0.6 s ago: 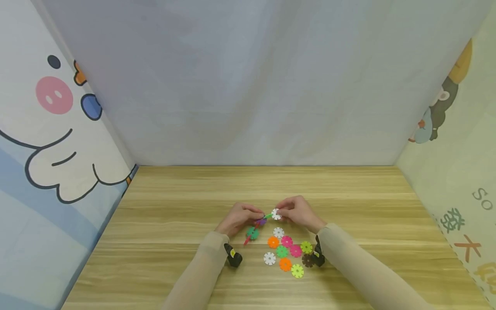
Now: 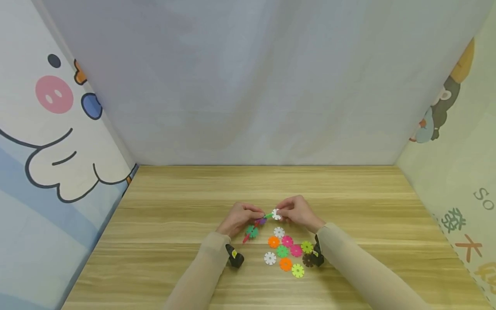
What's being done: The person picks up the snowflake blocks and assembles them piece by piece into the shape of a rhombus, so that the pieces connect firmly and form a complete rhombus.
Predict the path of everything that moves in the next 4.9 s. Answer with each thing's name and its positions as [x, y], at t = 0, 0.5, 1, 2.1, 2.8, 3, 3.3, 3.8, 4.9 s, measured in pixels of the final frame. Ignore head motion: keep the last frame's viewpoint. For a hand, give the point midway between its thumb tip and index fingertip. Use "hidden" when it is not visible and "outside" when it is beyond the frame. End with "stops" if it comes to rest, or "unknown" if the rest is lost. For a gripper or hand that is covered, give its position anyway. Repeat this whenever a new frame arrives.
multicolored snowflake block chain: [257, 226] [257, 226] [256, 225] [256, 226] [253, 234] stops
white snowflake block: [277, 214] [277, 215] [275, 214] [275, 215] [269, 220] [268, 221] [268, 218] stops
right hand: [272, 208] [272, 209] [271, 208] [270, 208] [262, 211] [261, 211] [267, 210] [273, 228] [273, 230]

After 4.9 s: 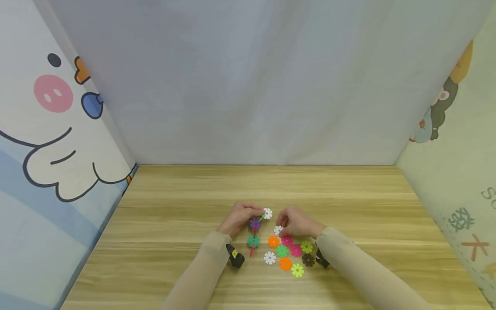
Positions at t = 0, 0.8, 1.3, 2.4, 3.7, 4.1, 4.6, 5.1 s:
white snowflake block: [279, 230] [280, 222] [278, 213] [275, 211] stops
right hand: [273, 226] [276, 216] [274, 208] [272, 207] stops

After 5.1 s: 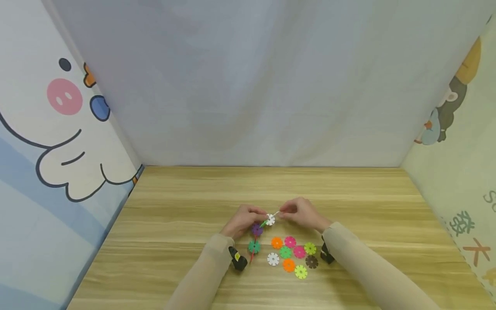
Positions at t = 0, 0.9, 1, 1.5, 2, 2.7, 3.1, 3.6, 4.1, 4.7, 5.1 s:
pink snowflake block: [290, 242] [290, 243] [291, 243] [290, 241] [289, 224] [284, 208] [282, 209] [281, 210] [280, 211] [280, 211] [274, 214]
right hand: [275, 212] [283, 238] [284, 238] [284, 236] [283, 217] [280, 203] [278, 203] [276, 203] [276, 205] [274, 205] [270, 205]

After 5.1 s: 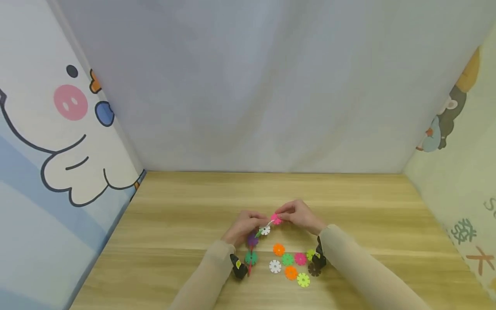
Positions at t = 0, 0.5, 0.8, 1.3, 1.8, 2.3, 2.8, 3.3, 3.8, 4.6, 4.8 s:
multicolored snowflake block chain: [253, 241] [255, 247] [255, 247] [256, 247] [256, 248] [255, 248] [252, 243] [252, 236] [258, 231] [268, 233] [267, 233]
white snowflake block: [265, 230] [265, 233] [265, 232] [266, 233] [265, 233] [264, 232] [260, 227] [259, 221] [264, 216] [271, 216] [271, 217]
white snowflake block: [270, 223] [270, 225] [270, 225] [270, 225] [270, 225] [268, 224] [264, 219] [263, 213] [267, 208] [273, 208] [273, 209]
pink snowflake block: [276, 220] [275, 221] [276, 220] [276, 220] [275, 221] [272, 219] [268, 215] [266, 208] [270, 204] [275, 204] [275, 204]
orange snowflake block: [279, 250] [279, 250] [279, 250] [279, 250] [279, 250] [279, 250] [279, 248] [279, 245] [280, 232] [282, 207] [282, 207]
left hand: [266, 216] [267, 218] [267, 218] [267, 218] [267, 218] [265, 216] [261, 213] [260, 207] [264, 203] [268, 204] [268, 204]
right hand: [272, 211] [270, 212] [270, 213] [270, 212] [271, 211] [273, 238] [273, 243] [273, 241] [276, 226] [280, 206] [278, 206]

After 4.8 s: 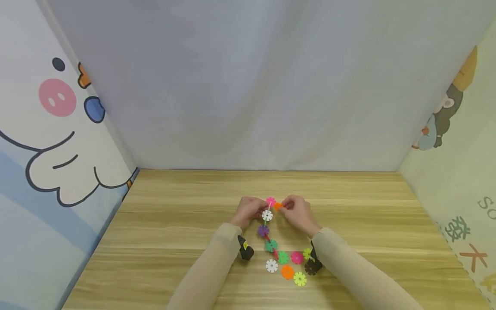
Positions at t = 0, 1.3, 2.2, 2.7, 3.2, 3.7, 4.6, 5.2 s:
multicolored snowflake block chain: [263, 232] [262, 232] [261, 232] [266, 228] [273, 231] [275, 235] stops
white snowflake block: [270, 208] [267, 207] [266, 207] [262, 203] [262, 208] [263, 211] [259, 213] [259, 214]
pink snowflake block: [271, 202] [269, 202] [268, 203] [261, 198] [259, 203] [261, 207] [255, 209] [256, 210]
orange snowflake block: [278, 206] [272, 207] [271, 207] [266, 202] [265, 205] [266, 208] [263, 210] [263, 211]
left hand: [265, 202] [263, 203] [262, 203] [257, 199] [256, 203] [259, 204] [254, 206] [255, 206]
right hand: [275, 205] [269, 208] [268, 208] [264, 201] [265, 203] [266, 206] [302, 232] [301, 245]

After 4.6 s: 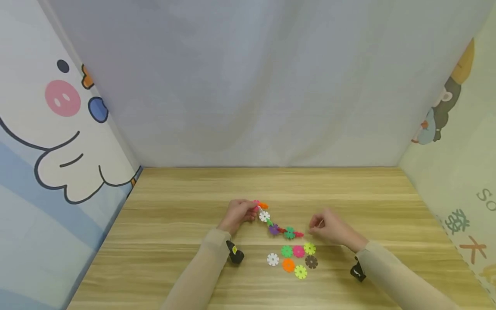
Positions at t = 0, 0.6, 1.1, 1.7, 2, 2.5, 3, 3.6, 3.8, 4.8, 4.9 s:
yellow snowflake block: [310, 249] [310, 247] [310, 245] [311, 227] [302, 220] [288, 214] [282, 211] [278, 210] stops
right hand: [302, 226] [301, 240] [302, 240] [304, 222] [296, 213] [284, 209] [280, 206] stops

